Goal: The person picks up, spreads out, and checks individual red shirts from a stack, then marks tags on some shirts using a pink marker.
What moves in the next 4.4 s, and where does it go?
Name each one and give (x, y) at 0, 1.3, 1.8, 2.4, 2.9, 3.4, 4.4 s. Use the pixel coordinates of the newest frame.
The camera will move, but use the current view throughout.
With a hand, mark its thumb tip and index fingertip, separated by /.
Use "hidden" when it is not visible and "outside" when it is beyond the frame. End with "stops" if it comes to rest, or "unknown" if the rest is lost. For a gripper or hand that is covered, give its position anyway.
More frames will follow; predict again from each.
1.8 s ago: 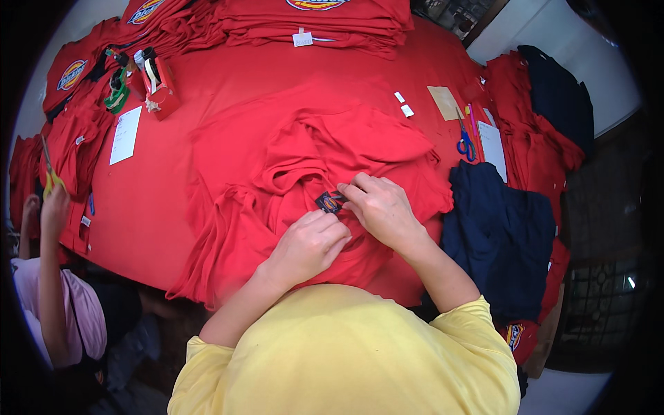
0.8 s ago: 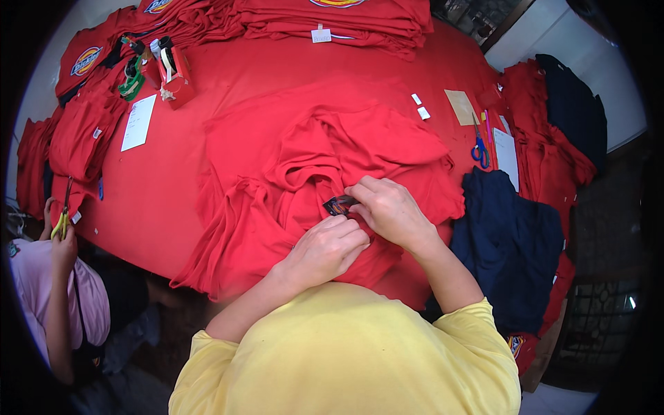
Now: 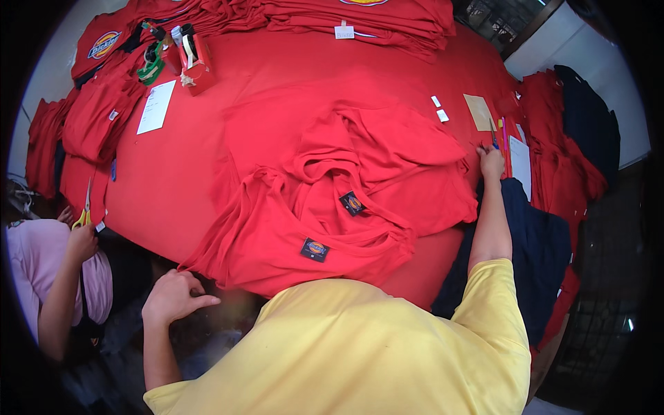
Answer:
bunch of red sleeveless shirts: (306, 247) (318, 252) (314, 270) (211, 357) (306, 395) (438, 298) (352, 218)
left hand: (210, 298)/(203, 291) (276, 186)/(290, 178) (270, 236)/(282, 230) unknown
right hand: (479, 144)/(486, 144) (394, 260)/(391, 251) (332, 388)/(328, 393) outside (463, 335)/(452, 332) (572, 193)/(575, 172) (475, 150)/(479, 146)

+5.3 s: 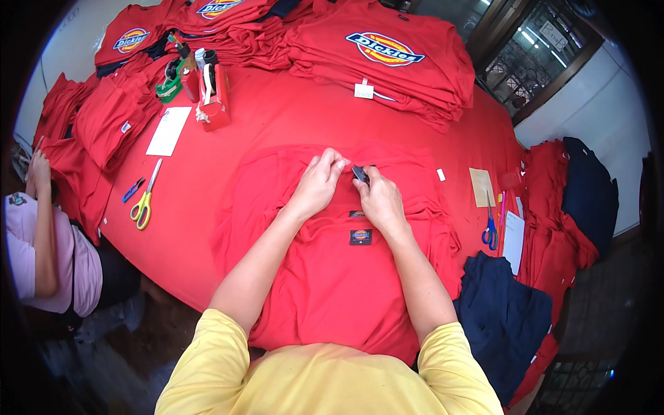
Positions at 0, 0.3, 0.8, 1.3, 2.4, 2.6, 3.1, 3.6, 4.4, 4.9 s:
black thread snips: (359, 173) (365, 170) (359, 173) (348, 181) (356, 176) (450, 171) (465, 209) (467, 213) hidden hidden
left hand: (342, 162)/(338, 163) (334, 167)/(329, 167) (336, 174)/(333, 172) (331, 170)/(328, 173) (218, 180)/(221, 182) (173, 262)/(174, 269) (292, 164)/(293, 152) (292, 139)/(291, 144) (298, 169)/(295, 155) (283, 221)/(289, 201)
right hand: (358, 179)/(367, 174) (362, 176)/(365, 174) (356, 178)/(363, 175) (348, 187)/(356, 183) (351, 181)/(361, 178) (440, 173)/(444, 171) (461, 209)/(469, 207) (463, 212)/(471, 211) (464, 208)/(472, 208) (439, 222)/(440, 205)

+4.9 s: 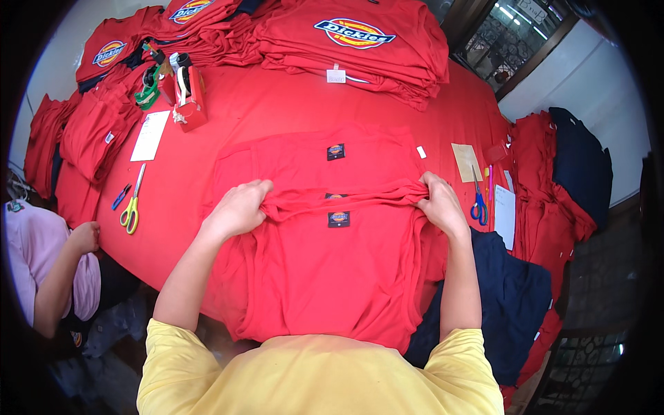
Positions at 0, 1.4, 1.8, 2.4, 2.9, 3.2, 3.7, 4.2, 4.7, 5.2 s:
bunch of red sleeveless shirts: (334, 265) (326, 277) (334, 302) (174, 380) outside outside (323, 399) (391, 406) (387, 307) (387, 307)
bunch of red T-shirts: hidden hidden hidden (321, 269) (321, 269) (321, 269) (321, 269) (321, 269) (321, 269) (316, 198)
left hand: (262, 211)/(266, 191) (259, 219)/(263, 195) (259, 292)/(265, 277) unknown
right hand: (420, 199)/(421, 182) (413, 232)/(414, 208) (423, 261)/(421, 253) outside (443, 368)/(448, 358) (463, 343)/(472, 332) (458, 327)/(457, 324) (521, 344)/(522, 337) (431, 189)/(428, 175) (385, 142)/(393, 135)

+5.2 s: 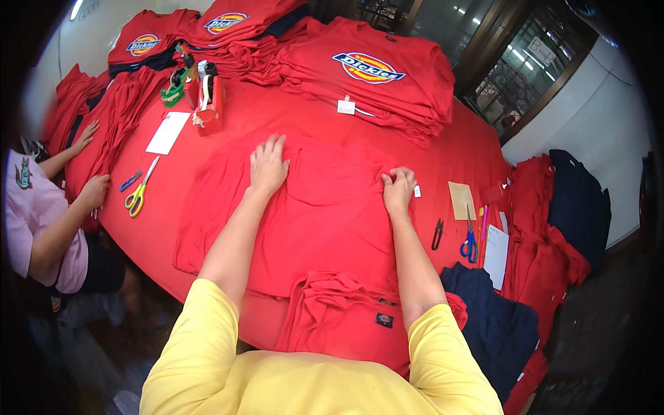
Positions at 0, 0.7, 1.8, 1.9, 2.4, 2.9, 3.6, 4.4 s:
bunch of red T-shirts: (311, 213) (121, 256) (309, 226) (298, 232) (288, 264) (129, 249) (321, 248) (280, 332)
left hand: (283, 160)/(278, 142) (46, 322)/(44, 320) (272, 154)/(272, 146) (269, 154)/(271, 146) (247, 168)/(253, 163) unknown
right hand: (385, 173)/(394, 168) outside (378, 177)/(381, 173) (368, 228)/(368, 224) (365, 256)/(366, 249) outside (402, 229)/(399, 218) (274, 270)/(258, 262)

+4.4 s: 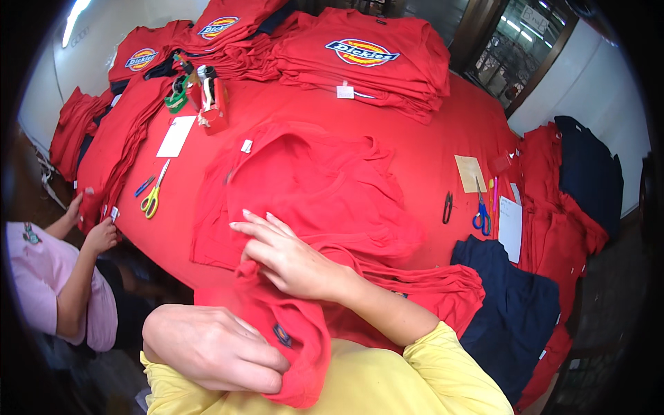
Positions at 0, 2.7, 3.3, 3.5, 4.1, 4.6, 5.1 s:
bunch of red T-shirts: (285, 311) (251, 210) (294, 235) (289, 238) (194, 367) (229, 241) (285, 226)
right hand: (277, 252)/(260, 244) (396, 22)/(384, 7) (343, 195)/(345, 188) (322, 260)/(324, 256) outside (353, 166)/(354, 148) (354, 175)/(352, 163)

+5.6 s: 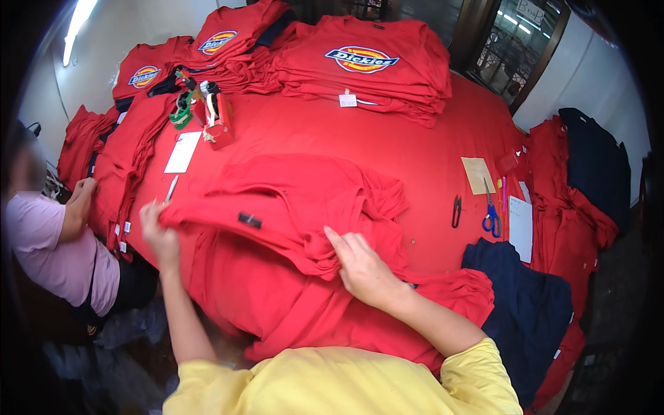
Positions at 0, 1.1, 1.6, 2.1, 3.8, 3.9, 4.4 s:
bunch of red T-shirts: (275, 254) (197, 278) outside (321, 255) (155, 413) outside (211, 248)
left hand: (170, 219)/(170, 202) (41, 273)/(32, 253) unknown
right hand: (342, 268)/(325, 246) (279, 132)/(199, 91) unknown

